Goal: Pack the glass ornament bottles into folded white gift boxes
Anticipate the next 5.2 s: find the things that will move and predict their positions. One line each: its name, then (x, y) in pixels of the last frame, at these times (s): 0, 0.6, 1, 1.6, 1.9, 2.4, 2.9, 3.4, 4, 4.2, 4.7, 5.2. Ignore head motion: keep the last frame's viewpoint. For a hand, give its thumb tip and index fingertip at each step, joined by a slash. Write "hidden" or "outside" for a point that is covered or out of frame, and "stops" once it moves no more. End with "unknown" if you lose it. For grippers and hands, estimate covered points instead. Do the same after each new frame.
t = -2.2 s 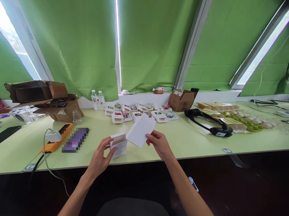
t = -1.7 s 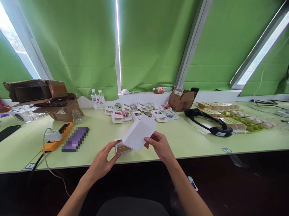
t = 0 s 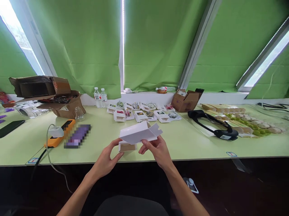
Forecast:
white folded cardboard insert: (139, 133) (134, 137) (136, 137) (141, 135) (143, 136) (142, 136) (139, 141) (136, 142) stops
left hand: (122, 152)/(123, 140) (122, 152)/(123, 140) (121, 152)/(122, 140) (121, 152)/(123, 141) (121, 153)/(124, 145) (122, 154)/(121, 146) (122, 153)/(122, 145) (123, 152)/(123, 145) stops
right hand: (144, 141)/(144, 135) (140, 145)/(141, 138) (143, 143)/(144, 137) (148, 141)/(148, 136) (149, 142)/(149, 136) (149, 143)/(148, 136) (147, 145)/(146, 139) (143, 146)/(142, 139) (142, 146)/(139, 139) stops

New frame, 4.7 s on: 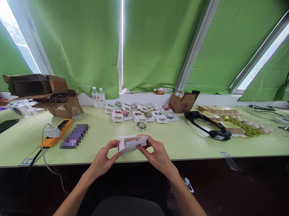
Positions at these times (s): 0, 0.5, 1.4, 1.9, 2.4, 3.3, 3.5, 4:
white folded cardboard insert: (133, 143) (133, 143) (131, 144) (130, 144) (130, 145) (128, 145) stops
right hand: (140, 147)/(137, 139) (139, 147)/(137, 139) (138, 149)/(135, 138) (138, 150)/(136, 137) (141, 151)/(136, 143) (141, 154)/(133, 149) (140, 154)/(132, 151) (136, 156)/(130, 153)

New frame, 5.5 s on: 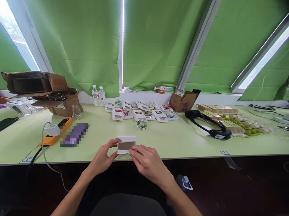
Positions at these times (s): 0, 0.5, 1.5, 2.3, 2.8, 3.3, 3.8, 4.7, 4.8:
white outer gift box with barcode: (126, 145) (127, 144) (127, 144) (124, 144) (123, 143) (123, 143) (123, 142) (116, 139) (116, 139)
left hand: (118, 151)/(121, 142) (118, 151)/(121, 141) (118, 151)/(122, 142) (116, 146)/(116, 137) (116, 146)/(115, 136) (117, 145)/(116, 138) (118, 146)/(115, 135) (110, 139)/(104, 132) (111, 141)/(108, 133)
right hand: (133, 155)/(130, 155) (135, 153)/(130, 152) (134, 153)/(130, 153) (134, 152)/(129, 143) (133, 154)/(128, 141) (133, 158)/(128, 141) (133, 158)/(129, 139) (135, 154)/(133, 141) (135, 154)/(133, 141)

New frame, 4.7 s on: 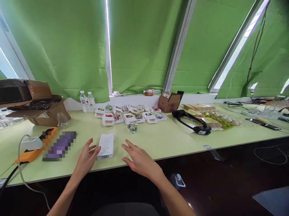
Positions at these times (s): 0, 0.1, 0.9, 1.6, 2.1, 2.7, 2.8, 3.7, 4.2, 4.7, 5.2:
white outer gift box with barcode: (106, 146) (106, 146) (97, 139) (92, 140) stops
faceted glass ornament bottle: (132, 128) (132, 128) (132, 128) (132, 128) (133, 128) (127, 129) (126, 129) (123, 130) (123, 129) (121, 130) (120, 129)
left hand: (99, 147)/(94, 139) (101, 148)/(97, 141) (101, 152)/(100, 144) (109, 152)/(106, 158) (108, 152)/(106, 158) (109, 152)/(106, 158) (109, 152)/(107, 158) (122, 132)/(119, 128) (120, 132)/(118, 128) stops
right hand: (125, 159)/(123, 146) (125, 159)/(123, 146) (126, 157)/(124, 147) (131, 143)/(129, 137) (134, 129)/(136, 125) (129, 130)/(129, 128) (128, 130)/(128, 128) (127, 132)/(126, 125) (128, 132)/(127, 126) (127, 134)/(125, 128) (133, 129)/(135, 124)

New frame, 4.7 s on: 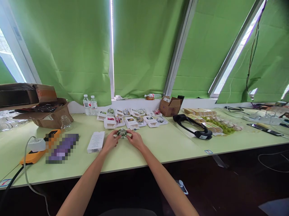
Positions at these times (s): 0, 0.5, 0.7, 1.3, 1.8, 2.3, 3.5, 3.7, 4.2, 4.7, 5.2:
small metallic bottle cap: hidden (135, 131) (135, 131) (134, 133) (132, 135) (130, 136) (133, 133) (135, 133) (136, 133) (133, 135) (130, 137)
left hand: (121, 136)/(120, 132) (121, 135)/(119, 132) (120, 135)/(119, 132) (119, 134)/(117, 130) (116, 131)/(115, 136) (120, 135)/(116, 141) (119, 136)/(117, 141) (119, 135)/(117, 139) (116, 134)/(115, 131) stops
right hand: (128, 137)/(126, 131) (134, 132)/(136, 127) (134, 133)/(135, 129) (133, 134)/(133, 132) (130, 137)/(129, 134) (129, 139)/(128, 135) (133, 135)/(130, 132) (134, 134)/(133, 131) (135, 134)/(134, 130) (132, 135)/(130, 134) (129, 139)/(127, 138)

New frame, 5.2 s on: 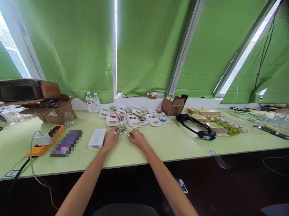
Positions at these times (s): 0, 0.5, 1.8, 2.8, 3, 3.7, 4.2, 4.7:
faceted glass ornament bottle: (121, 129) (121, 129) (125, 133) (127, 136) stops
tiny silver bottle stopper: (129, 135) (129, 135) (129, 128) stops
left hand: (120, 132)/(118, 128) (120, 133)/(119, 129) (123, 136)/(123, 132) (125, 138)/(126, 133) stops
right hand: (131, 137)/(129, 135) (130, 136)/(129, 135) (131, 131)/(129, 128) stops

